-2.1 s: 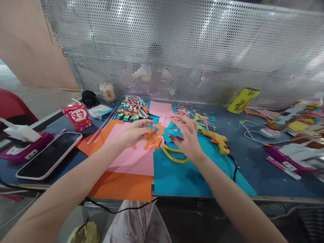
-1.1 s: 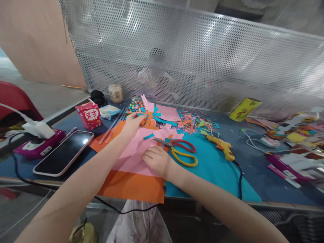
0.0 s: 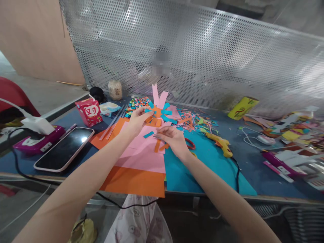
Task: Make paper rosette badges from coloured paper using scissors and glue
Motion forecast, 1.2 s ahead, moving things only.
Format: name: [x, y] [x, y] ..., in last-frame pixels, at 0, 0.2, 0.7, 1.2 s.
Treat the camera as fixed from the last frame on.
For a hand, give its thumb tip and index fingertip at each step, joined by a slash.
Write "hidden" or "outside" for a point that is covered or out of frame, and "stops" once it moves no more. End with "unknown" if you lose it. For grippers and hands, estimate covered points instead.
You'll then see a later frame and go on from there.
right hand: [155, 134]/[159, 133] [155, 132]/[156, 129] [180, 130]/[178, 116] [189, 121]/[185, 112]

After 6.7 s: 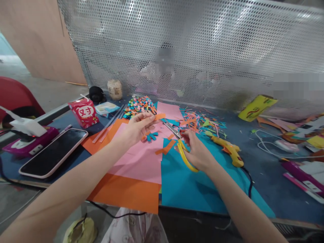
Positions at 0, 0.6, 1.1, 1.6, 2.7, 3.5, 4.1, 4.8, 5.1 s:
red and yellow scissors: [181, 142] [183, 142] [184, 143] [186, 143] [199, 154] [194, 158] stops
yellow hot glue gun: [229, 148] [229, 148] [229, 148] [229, 148] [229, 148] [232, 143] [205, 136] stops
orange paper strip: [158, 117] [164, 124] [166, 123] [167, 123] [160, 124] [162, 128] stops
left hand: [157, 117]/[151, 117] [165, 123]/[157, 125] [167, 126]/[159, 127] [168, 127]/[159, 128] [159, 125]/[157, 125] [163, 127]/[160, 130] stops
right hand: [175, 145]/[180, 137] [175, 147]/[181, 142] [176, 146]/[181, 142] [178, 145]/[183, 144] [194, 153]/[204, 151] [223, 144]/[231, 147] [199, 147]/[209, 143] stops

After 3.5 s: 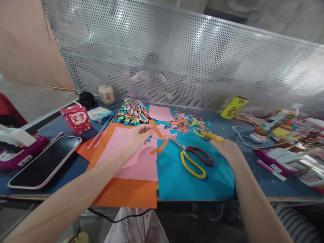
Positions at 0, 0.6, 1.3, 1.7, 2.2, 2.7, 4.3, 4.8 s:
yellow hot glue gun: [216, 138] [192, 133] [192, 134] [192, 134] [190, 134] [195, 132] [216, 150] [216, 150]
right hand: [209, 140]/[216, 142] [189, 144]/[196, 139] [189, 145]/[195, 141] [189, 144]/[194, 140] [187, 145]/[194, 141] [191, 143]/[199, 140] unknown

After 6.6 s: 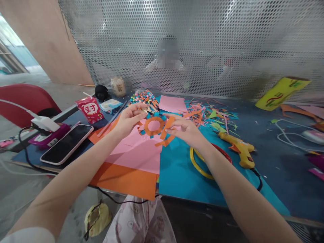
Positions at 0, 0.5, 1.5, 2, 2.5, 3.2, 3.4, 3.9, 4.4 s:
orange, blue and pink paper rosette: [154, 126] [157, 138] [156, 131] [160, 131] [156, 132] [156, 133] [156, 133] [156, 134] [158, 135]
orange paper strip: [168, 127] [167, 130] [170, 123] [186, 137] [176, 144] [175, 145] [174, 143] [170, 137] [168, 142]
left hand: [148, 115]/[148, 107] [152, 116]/[154, 119] [156, 129]/[152, 120] [152, 136]/[156, 134] [149, 140]/[152, 143] [150, 139]/[153, 142] [150, 138]/[152, 142] [151, 136]/[158, 138] [153, 135]/[159, 131]
right hand: [165, 131]/[165, 131] [164, 134]/[162, 134] [166, 130]/[164, 130] [174, 129]/[169, 131] [171, 136]/[161, 138] [169, 139]/[158, 139] [169, 138]/[158, 139] [168, 137]/[158, 137] [169, 136]/[158, 133]

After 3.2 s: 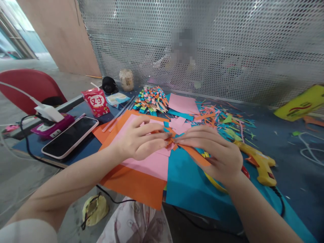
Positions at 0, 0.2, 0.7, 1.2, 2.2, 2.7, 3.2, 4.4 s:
orange, blue and pink paper rosette: [172, 138] [171, 138] [172, 139] [174, 140] [174, 136] [182, 127] [181, 127] [178, 136]
orange paper strip: [195, 155] [193, 153] [188, 144] [184, 149] [174, 111] [188, 103] [189, 103] [198, 140]
left hand: [161, 142]/[165, 146] [162, 141]/[163, 146] [163, 139]/[171, 142] [165, 137]/[173, 134] [154, 108]/[159, 109] [155, 110]/[155, 100] [160, 116]/[161, 114] [161, 138]/[172, 142]
right hand: [186, 146]/[174, 146] [186, 145]/[174, 145] [185, 144]/[173, 142] [185, 142]/[174, 138] [183, 132]/[180, 131] [191, 123]/[190, 124] [191, 124]/[189, 123] [192, 138]/[183, 138]

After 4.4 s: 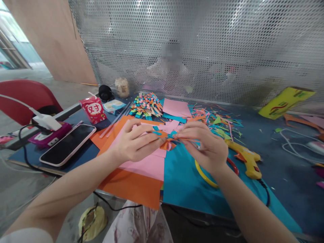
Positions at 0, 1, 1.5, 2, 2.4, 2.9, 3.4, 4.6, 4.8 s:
orange, blue and pink paper rosette: [170, 137] [166, 139] [167, 139] [165, 138] [162, 132] [161, 138] stops
yellow hot glue gun: [247, 157] [247, 157] [247, 157] [247, 157] [247, 157] [241, 150] [231, 135] [209, 135] [205, 134]
orange paper strip: [187, 140] [184, 156] [182, 146] [173, 138] [176, 150] [175, 155] [175, 153] [176, 155] [176, 156]
left hand: [155, 140]/[165, 143] [160, 140]/[159, 145] [161, 140]/[164, 140] [163, 139]/[162, 138] [154, 135]/[158, 139] [156, 142]/[157, 147] [154, 141]/[155, 147] stops
right hand: [182, 138]/[174, 139] [177, 146]/[169, 141] [173, 142]/[170, 136] [174, 138]/[173, 129] [209, 130]/[203, 126] [231, 150]/[254, 156] [221, 147]/[239, 138] [212, 149]/[213, 137] [211, 149]/[210, 138]

